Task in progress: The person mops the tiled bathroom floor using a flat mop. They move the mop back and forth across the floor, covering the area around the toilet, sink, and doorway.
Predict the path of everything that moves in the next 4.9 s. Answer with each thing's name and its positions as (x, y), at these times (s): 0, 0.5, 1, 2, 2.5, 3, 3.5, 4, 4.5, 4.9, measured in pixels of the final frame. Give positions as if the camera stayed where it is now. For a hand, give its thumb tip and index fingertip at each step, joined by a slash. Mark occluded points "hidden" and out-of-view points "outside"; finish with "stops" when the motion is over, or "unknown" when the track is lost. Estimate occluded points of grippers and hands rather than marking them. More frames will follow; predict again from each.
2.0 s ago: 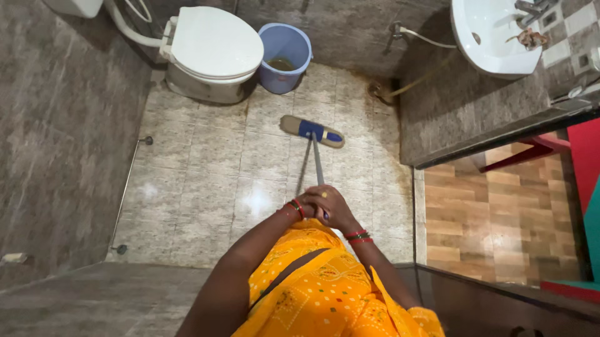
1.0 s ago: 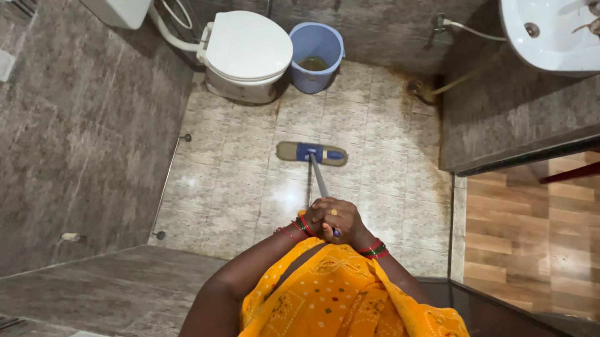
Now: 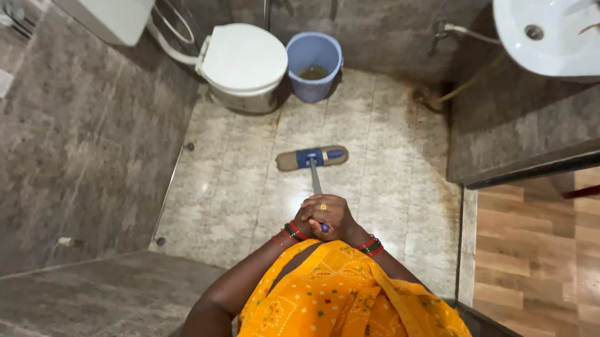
flat mop with blue and tan head and grey handle: (311, 158) (309, 113) (334, 119) (339, 140) (278, 134) (278, 136) (269, 145) (235, 127) (254, 136) (212, 143)
left hand: (331, 223)/(331, 215) (342, 209)/(344, 203) (378, 194)/(380, 181) (416, 176)/(414, 171) (373, 163)/(367, 155) (364, 129)/(358, 125) (353, 125)/(347, 123) (322, 129)/(315, 124) (323, 120)/(314, 118) (307, 125)/(298, 123)
right hand: (308, 217)/(307, 218) (321, 203)/(323, 202) (367, 179)/(364, 177) (421, 177)/(420, 179) (374, 167)/(373, 164) (356, 135)/(358, 136) (351, 132)/(350, 136) (325, 140)/(320, 139) (319, 124)/(319, 125) (313, 135)/(309, 131)

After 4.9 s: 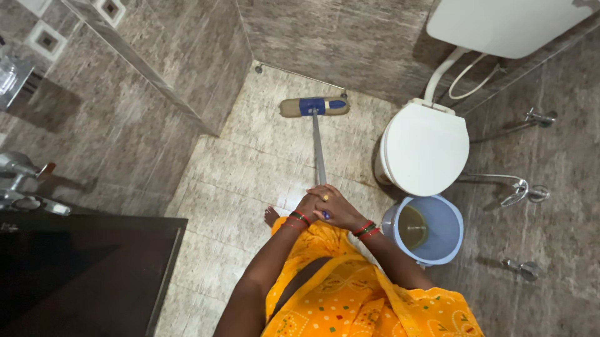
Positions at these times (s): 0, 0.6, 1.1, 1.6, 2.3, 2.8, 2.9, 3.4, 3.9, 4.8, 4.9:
flat mop with blue and tan head and grey handle: (314, 107) (310, 157) (308, 118) (301, 118) (299, 140) (291, 143) (287, 159) (287, 158) (293, 126) (284, 134) (276, 137)
left hand: (330, 207)/(334, 197) (324, 241)/(328, 233) (320, 205)/(325, 194) (318, 215)/(324, 204) (316, 241)/(321, 227) (332, 252)/(331, 241) (337, 260)/(334, 252) (334, 245)/(334, 235) (326, 227)/(326, 218) (318, 213)/(320, 200) (324, 221)/(323, 204)
right hand: (314, 214)/(319, 209) (304, 244)/(308, 238) (301, 211)/(297, 205) (295, 223)/(299, 219) (290, 253)/(284, 244) (303, 268)/(307, 265) (309, 272)/(323, 273) (312, 283)/(320, 265) (313, 241)/(316, 238) (300, 241)/(302, 239) (305, 239)/(313, 243)

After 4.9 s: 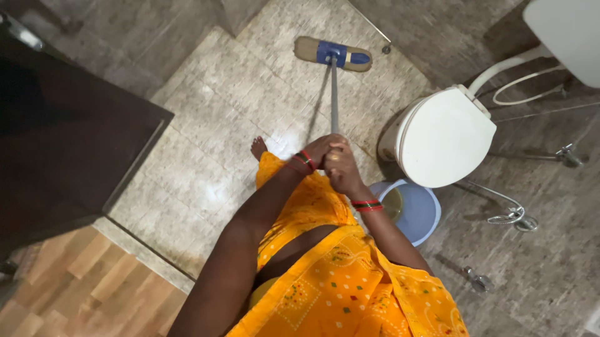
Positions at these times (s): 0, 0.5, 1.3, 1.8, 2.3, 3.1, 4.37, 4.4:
flat mop with blue and tan head and grey handle: (333, 54) (282, 112) (276, 119) (244, 156) (245, 108) (214, 107) (195, 133) (198, 133)
left hand: (338, 163)/(344, 147) (332, 209)/(333, 194) (345, 190)/(339, 189) (332, 212)/(329, 205) (313, 168)/(309, 164) (292, 161)/(289, 162) (281, 181)/(277, 176) (281, 181)/(277, 175)
right hand: (328, 166)/(331, 175) (312, 235)/(314, 231) (327, 227)/(332, 225) (322, 260)/(325, 250) (286, 201)/(292, 201) (287, 191)/(291, 185) (267, 217)/(264, 217) (266, 215)/(265, 216)

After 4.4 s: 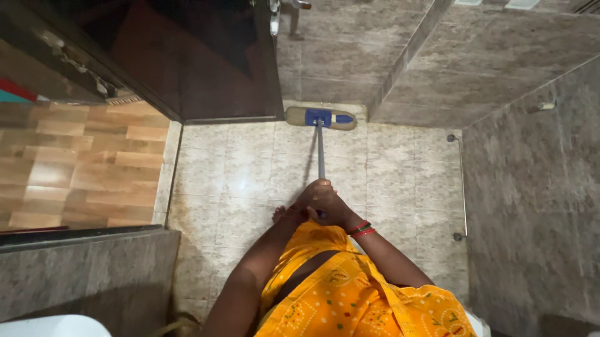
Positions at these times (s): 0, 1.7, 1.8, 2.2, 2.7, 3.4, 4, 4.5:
flat mop with blue and tan head and grey handle: (321, 119) (322, 124) (325, 131) (329, 107) (326, 115) (351, 127) (355, 137) (356, 150)
left hand: (333, 201)/(334, 195) (334, 202)/(344, 184) (286, 179)/(322, 177) (331, 187)/(333, 176) (354, 186)/(346, 188) (362, 189)/(360, 184) (370, 197)/(370, 197) (365, 206)/(362, 204)
right hand: (309, 209)/(308, 209) (312, 192)/(313, 192) (312, 204)/(316, 201) (308, 195)/(308, 192) (325, 203)/(331, 208) (332, 208)/(345, 210) (344, 209)/(354, 213) (340, 230)/(355, 226)

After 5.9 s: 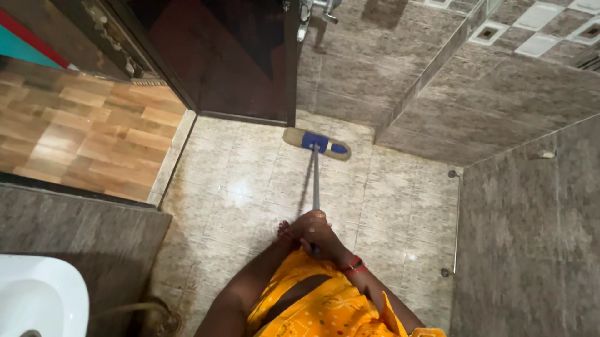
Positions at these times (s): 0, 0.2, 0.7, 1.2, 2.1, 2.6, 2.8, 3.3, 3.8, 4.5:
flat mop with blue and tan head and grey handle: (316, 143) (314, 145) (295, 180) (292, 180) (303, 162) (318, 135) (317, 132) (319, 184) (329, 165) (326, 192)
left hand: (329, 229)/(326, 227) (328, 227)/(325, 225) (333, 245)/(327, 239) (334, 240)/(334, 234) (325, 215)/(328, 208) (331, 205)/(329, 199) (331, 203)/(333, 199) (332, 233)/(333, 229) (318, 213)/(320, 210) (320, 233)/(326, 226)
right hand: (303, 237)/(309, 241) (303, 238)/(309, 243) (311, 246)/(320, 252) (313, 250)/(320, 257) (296, 211)/(304, 219) (300, 209)/(306, 212) (305, 204)/(311, 208) (305, 228)/(311, 235) (292, 208)/(298, 210) (295, 232)/(302, 238)

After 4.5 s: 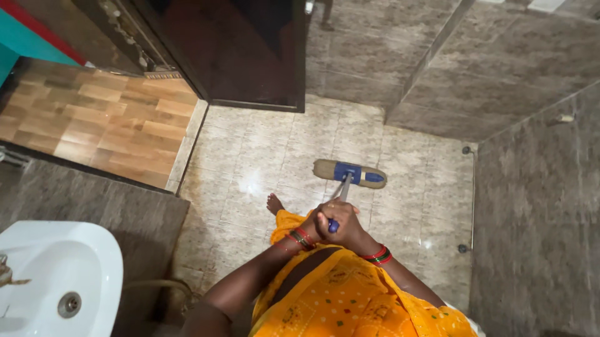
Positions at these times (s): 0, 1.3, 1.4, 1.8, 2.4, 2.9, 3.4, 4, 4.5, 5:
flat mop with blue and tan head and grey handle: (349, 173) (343, 180) (353, 175) (394, 141) (445, 156) (498, 153) (435, 150) (406, 151) (387, 149) (307, 145)
left hand: (345, 217)/(350, 211) (317, 219)/(326, 229) (323, 213)/(329, 225) (346, 199)/(344, 205) (350, 181)/(344, 188) (397, 173)/(390, 180) (362, 158)/(359, 161) (333, 154)/(347, 161) (297, 164)/(300, 164) (232, 150)/(241, 155)
right hand: (318, 216)/(325, 222) (281, 218)/(293, 227) (288, 211)/(294, 217) (309, 185)/(313, 189) (340, 157)/(341, 157) (364, 154)/(365, 160) (339, 115)/(342, 127) (321, 125)/(325, 134) (271, 129)/(275, 136) (202, 92)/(213, 112)

